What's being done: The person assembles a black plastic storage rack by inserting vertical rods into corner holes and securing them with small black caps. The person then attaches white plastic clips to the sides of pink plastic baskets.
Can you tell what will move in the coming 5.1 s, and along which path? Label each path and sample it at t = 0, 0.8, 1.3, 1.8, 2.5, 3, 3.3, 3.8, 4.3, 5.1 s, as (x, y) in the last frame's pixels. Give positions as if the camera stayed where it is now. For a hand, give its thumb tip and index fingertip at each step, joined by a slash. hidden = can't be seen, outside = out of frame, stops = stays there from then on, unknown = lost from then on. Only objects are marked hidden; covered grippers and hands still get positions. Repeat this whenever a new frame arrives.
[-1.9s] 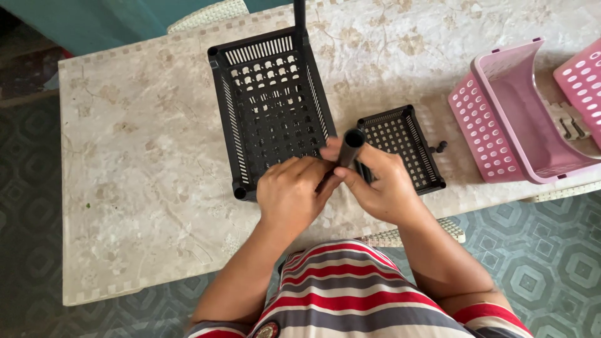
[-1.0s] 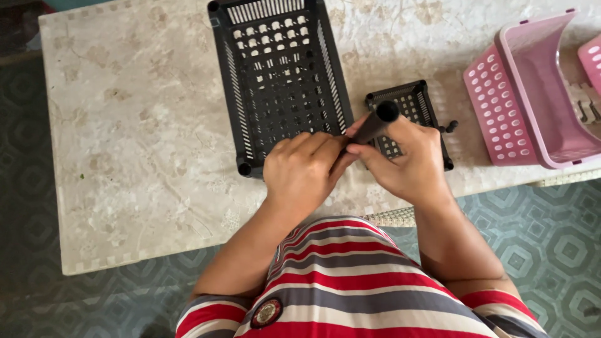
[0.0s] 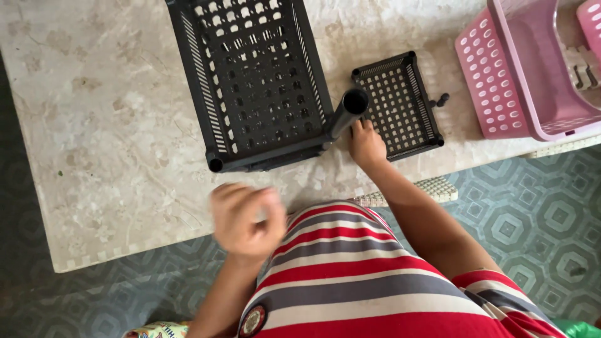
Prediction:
black plastic storage rack: (258, 80) (268, 87) (284, 82) (259, 93) (231, 113) stops
black plastic rod: (346, 115) (390, 102) (422, 63) (392, 22) outside outside outside outside stops
black plastic rod: (364, 122) (398, 95) (437, 96) (395, 69) (385, 74) (369, 86) (349, 99) (347, 98) (345, 108) (347, 109)
left hand: (273, 190)/(268, 187) (271, 179)/(261, 169) (297, 181)/(288, 148) (277, 149)/(263, 124) (329, 189)/(332, 171) (330, 144)/(319, 112) (339, 135)/(322, 121) (335, 141)/(327, 122) stops
right hand: (349, 134)/(355, 126) (391, 112)/(386, 100) (418, 131)/(411, 105) (383, 98)/(375, 75) (353, 115)/(354, 82) (346, 120)/(347, 88) (331, 132)/(337, 103) (332, 129)/(334, 90) (337, 136)/(335, 94) (335, 133)/(335, 99)

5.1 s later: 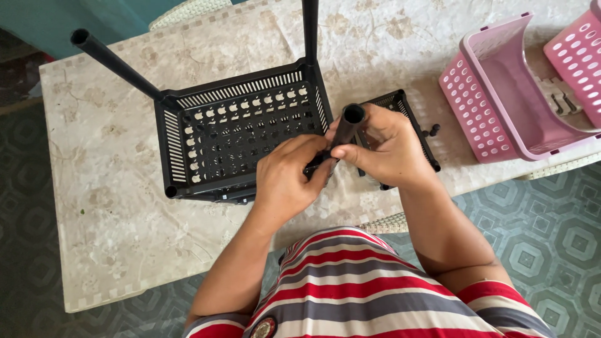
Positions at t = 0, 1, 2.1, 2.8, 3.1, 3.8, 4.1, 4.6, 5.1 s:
black plastic storage rack: (244, 131) (244, 130) (247, 135) (249, 137) (247, 136) (280, 124) (276, 121) (269, 122) (252, 132)
black plastic rod: (310, 28) (313, 29) (316, 29) (318, 33) (315, 37) (298, 40) (266, 39) (206, 37) (154, 41)
black plastic rod: (346, 131) (345, 132) (352, 137) (354, 143) (354, 140) (395, 50) (362, 38) (308, 19) (266, 13)
black plastic rod: (361, 172) (361, 172) (361, 172) (361, 172) (361, 172) (361, 172) (361, 172) (336, 175) (338, 152)
left hand: (332, 161)/(326, 145) (333, 162)/(327, 143) (337, 167)/(329, 122) (341, 167)/(331, 125) (319, 182)/(314, 165) (277, 208)/(271, 202) (322, 207)/(314, 206) (331, 190)/(320, 186) (328, 192)/(319, 186)
right hand: (335, 151)/(335, 123) (331, 154)/(334, 134) (338, 156)/(339, 141) (335, 165)/(344, 147) (351, 168)/(355, 131) (361, 119)/(358, 104) (349, 113)/(346, 105) (340, 181)/(341, 172) (351, 143)/(350, 123)

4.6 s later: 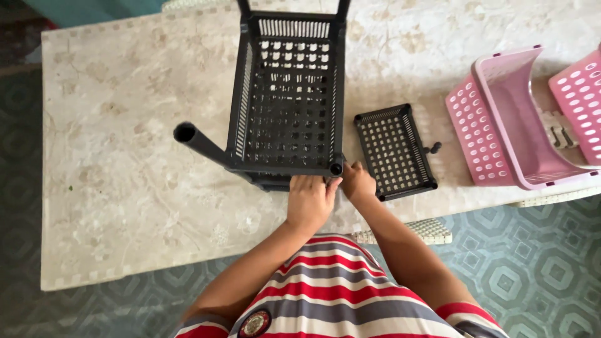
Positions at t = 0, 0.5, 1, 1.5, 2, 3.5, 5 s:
black plastic storage rack: (291, 103) (273, 110) (281, 105) (283, 98) (288, 91) stops
black plastic rod: (244, 8) (193, 3) outside (211, 3) hidden (224, 4) (225, 7)
black plastic rod: (344, 8) outside outside outside hidden hidden hidden
black plastic rod: (347, 166) (388, 117) (388, 121) (371, 123) (373, 123) (372, 133) (365, 141)
left hand: (340, 180)/(329, 175) (337, 181)/(329, 174) (337, 192)/(325, 172) (350, 161)/(336, 143) (349, 157)/(341, 147) (348, 158)/(340, 149) (354, 167)/(343, 156)
right hand: (344, 177)/(346, 168) (369, 135)/(370, 116) (364, 139)/(361, 116) (357, 141)/(359, 118) (349, 150)/(359, 130) (351, 153)/(356, 128) (344, 165)/(351, 143)

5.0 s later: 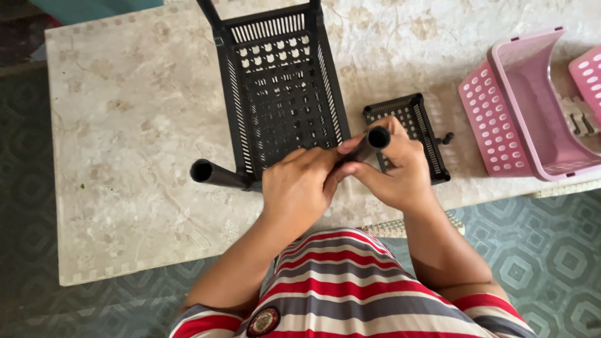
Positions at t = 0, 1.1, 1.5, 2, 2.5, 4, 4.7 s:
black plastic storage rack: (282, 99) (282, 101) (282, 107) (282, 106) (288, 111) (351, 130) (368, 128)
black plastic rod: (209, 13) (204, 12) (194, 5) outside outside (277, 10) (302, 24)
black plastic rod: (362, 151) (365, 147) (364, 151) (367, 149) (369, 151) (422, 158) (454, 136)
black perforated shelf tray: (407, 136) (407, 136) (407, 136) (407, 136) (407, 136) (416, 155) outside
left hand: (352, 167)/(341, 157) (353, 170)/(344, 153) (354, 172)/(343, 157) (353, 172)/(341, 161) (357, 174)/(348, 162) (345, 227)/(345, 219) (361, 196)/(359, 191)
right hand: (342, 166)/(347, 143) (352, 165)/(360, 142) (349, 170)/(354, 151) (343, 167)/(351, 150) (355, 168)/(357, 149) (412, 199)/(401, 187) (585, 168)/outside

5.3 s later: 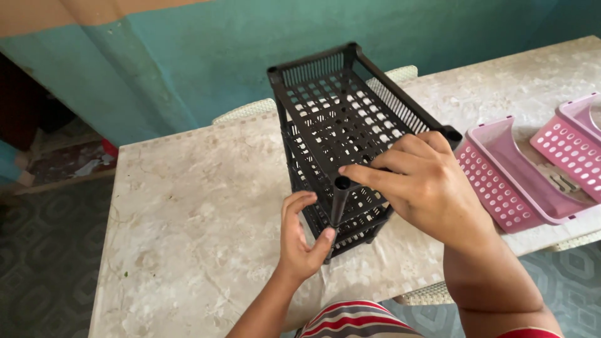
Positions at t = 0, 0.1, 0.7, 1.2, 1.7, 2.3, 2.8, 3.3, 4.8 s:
black plastic storage rack: (333, 202) (333, 202) (345, 199) (340, 197) (348, 199) (347, 202) (346, 201) (345, 202) (342, 206)
left hand: (328, 231)/(312, 199) (337, 222)/(321, 190) (346, 206)/(345, 188) (338, 205)/(342, 188) (343, 210)/(348, 196) (338, 211)/(348, 197) (344, 214)/(345, 198) (342, 214)/(345, 201) (341, 219)/(340, 205)
right hand: (374, 179)/(346, 168) (375, 176)/(349, 164) (371, 174)/(347, 160) (370, 179)/(365, 162) (394, 176)/(370, 161) (385, 196)/(388, 179) (365, 181)/(345, 171) (365, 183)/(345, 175) (367, 184)/(344, 181)

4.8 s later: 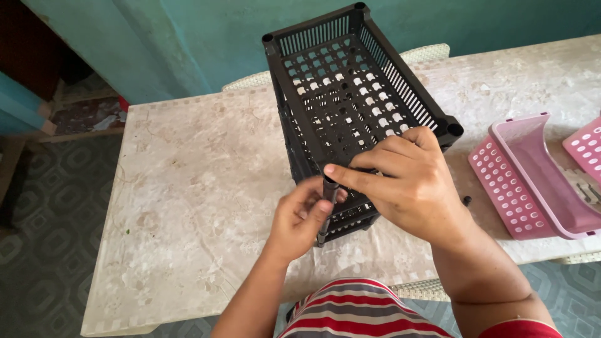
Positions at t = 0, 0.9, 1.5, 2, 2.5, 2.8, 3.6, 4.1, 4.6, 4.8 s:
black plastic rod: (434, 174) (434, 174) (434, 174) (434, 174) (434, 174) (434, 191) (424, 186) (413, 186) (425, 186) (425, 184)
black perforated shelf tray: (352, 94) (350, 95) (348, 95) (346, 95) (338, 97) (347, 102) (349, 103) (342, 104) stops
left hand: (330, 205)/(332, 191) (332, 204)/(334, 192) (332, 205)/(321, 193) (330, 206)/(325, 194) (345, 220)/(329, 217) (395, 190)/(395, 168) (403, 184)/(394, 170) (402, 187)/(386, 176) (407, 190)/(392, 177) (399, 190)/(394, 173)
right hand: (358, 177)/(331, 172) (347, 188)/(325, 172) (345, 186)/(322, 168) (347, 187)/(323, 171) (441, 158)/(421, 129) (420, 155)/(411, 140) (412, 160)/(409, 151) (408, 162)/(405, 155) stops

